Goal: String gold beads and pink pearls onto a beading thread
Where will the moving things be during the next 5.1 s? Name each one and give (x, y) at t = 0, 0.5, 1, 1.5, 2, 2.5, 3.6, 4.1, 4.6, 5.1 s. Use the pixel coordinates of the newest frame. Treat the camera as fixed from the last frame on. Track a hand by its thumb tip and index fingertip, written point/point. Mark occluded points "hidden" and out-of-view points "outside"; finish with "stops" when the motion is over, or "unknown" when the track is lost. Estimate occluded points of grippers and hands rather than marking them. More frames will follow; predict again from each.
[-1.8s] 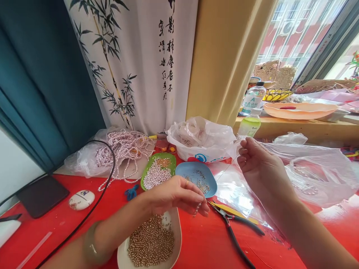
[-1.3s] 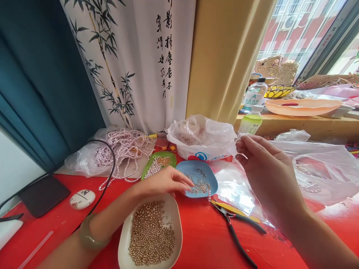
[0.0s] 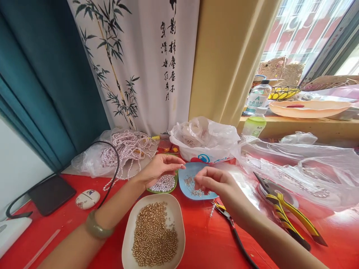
beading thread with strung pearls: (213, 211) (214, 211) (215, 211) (215, 211) (213, 211) (212, 211) (200, 201) (203, 199) (203, 197) (216, 220)
pink pearl: (185, 167) (191, 173) (192, 174) (192, 174) (193, 175) hidden hidden hidden hidden hidden
left hand: (183, 166)/(184, 164) (191, 175)/(190, 171) (192, 175)/(190, 171) (192, 176)/(191, 172) (193, 177)/(192, 172) (192, 173)/(191, 174) (162, 143)/(163, 144) (151, 142)/(153, 141) (152, 143)/(152, 141) (175, 154)/(173, 155)
right hand: (196, 176)/(200, 186) (195, 181)/(199, 190) (196, 181)/(200, 190) (195, 182)/(200, 191) (191, 179)/(193, 187) (189, 178)/(192, 186) (191, 190)/(190, 194) (194, 185)/(192, 190) (196, 182)/(191, 191) (211, 206)/(228, 224)

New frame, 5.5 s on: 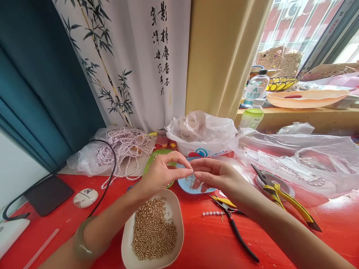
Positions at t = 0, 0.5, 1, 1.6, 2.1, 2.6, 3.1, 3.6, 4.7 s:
beading thread with strung pearls: (213, 214) (208, 214) (213, 217) (213, 218) (213, 217) (212, 225) (213, 228) (213, 228) (210, 220)
left hand: (191, 170)/(189, 171) (186, 164)/(185, 165) (167, 209)/(170, 211) (165, 210)/(167, 216) (175, 191)/(176, 190) (177, 182)/(175, 181) (179, 183)/(177, 184) (180, 184)/(177, 186) (163, 200)/(166, 201)
right hand: (193, 173)/(187, 167) (186, 180)/(191, 185) (187, 177)/(191, 182) (187, 178)/(189, 183) (183, 183)/(181, 182) (175, 193)/(181, 200) (176, 193)/(182, 200) (177, 193)/(184, 200) (190, 173)/(192, 178)

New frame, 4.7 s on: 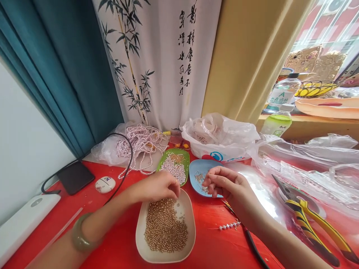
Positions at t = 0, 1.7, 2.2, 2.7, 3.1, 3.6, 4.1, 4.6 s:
beading thread with strung pearls: (229, 226) (232, 218) (239, 223) (241, 226) (216, 211) (238, 233) (227, 225) (226, 225)
right hand: (208, 175)/(210, 180) (219, 167)/(220, 171) (216, 178)/(216, 184) (232, 166)/(232, 176) (291, 146)/(285, 154) (243, 159)/(237, 161) (221, 165)/(217, 161) (214, 169)/(215, 174)

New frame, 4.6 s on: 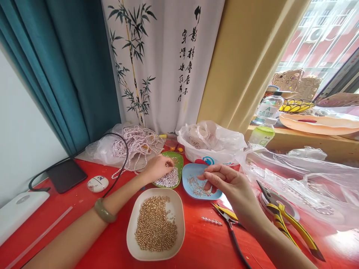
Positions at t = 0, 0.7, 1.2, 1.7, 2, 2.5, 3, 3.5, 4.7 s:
beading thread with strung pearls: (212, 221) (217, 224) (217, 225) (217, 225) (216, 225) (216, 224) (216, 226) (216, 226) (221, 225)
left hand: (173, 168)/(174, 168) (193, 173)/(192, 171) (193, 176)/(190, 173) (195, 181)/(192, 173) (196, 179)/(194, 174) (195, 176)/(193, 178) (195, 177)/(193, 178) (193, 175)/(191, 178) (170, 210)/(170, 215)
right hand: (205, 172)/(205, 176) (195, 188)/(201, 196) (195, 190)/(201, 198) (191, 185)/(197, 194) (192, 183)/(195, 191) (191, 185)/(189, 184) (192, 184)/(194, 191) (192, 184)/(194, 191) (196, 184)/(197, 190)

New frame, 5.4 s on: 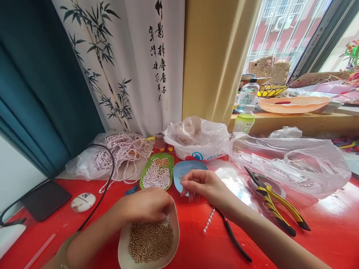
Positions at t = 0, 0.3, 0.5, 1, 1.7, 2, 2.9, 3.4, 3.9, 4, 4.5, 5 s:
beading thread with strung pearls: (209, 220) (208, 220) (208, 219) (204, 221) stops
left hand: (161, 216)/(164, 219) (160, 213)/(164, 219) (160, 215)/(164, 220) (163, 213)/(163, 217) (176, 181)/(174, 178) (175, 178)/(175, 177) (178, 179)/(178, 178) (177, 181)/(176, 177) (161, 172)/(164, 171) (157, 173)/(161, 173) (165, 178)/(168, 177) (163, 176)/(167, 176)
right hand: (181, 182)/(184, 188) (180, 182)/(183, 188) (180, 182)/(184, 189) (179, 182)/(183, 189) (178, 189)/(182, 199) (181, 189)/(184, 198) (181, 188)/(187, 196) (180, 187)/(187, 196) (177, 183)/(179, 193) (177, 182)/(180, 191) (181, 174)/(182, 180) (180, 178)/(180, 182)

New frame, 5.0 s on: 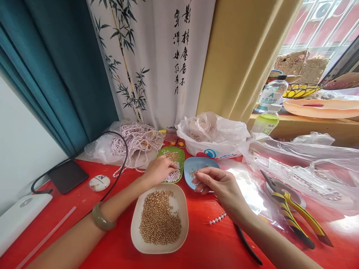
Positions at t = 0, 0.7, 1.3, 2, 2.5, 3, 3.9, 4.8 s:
beading thread with strung pearls: (218, 219) (219, 224) (221, 224) (224, 226) (227, 229) (220, 221) (214, 216) (214, 211)
yellow and black pliers: (285, 200) (285, 200) (285, 200) (289, 203) (307, 206) (215, 179) (193, 170) (188, 157)
left hand: (174, 169)/(178, 169) (187, 168)/(187, 166) (185, 168)/(187, 167) (198, 178)/(197, 175) (202, 183)/(200, 180) (191, 164)/(187, 162) (184, 159)/(182, 159) (175, 159)/(173, 159)
right hand: (197, 173)/(195, 177) (190, 177)/(192, 187) (192, 178)/(193, 186) (274, 202)/(285, 203) (302, 212)/(285, 209) (211, 181)/(201, 181) (193, 175)/(190, 179) (186, 162)/(188, 167)

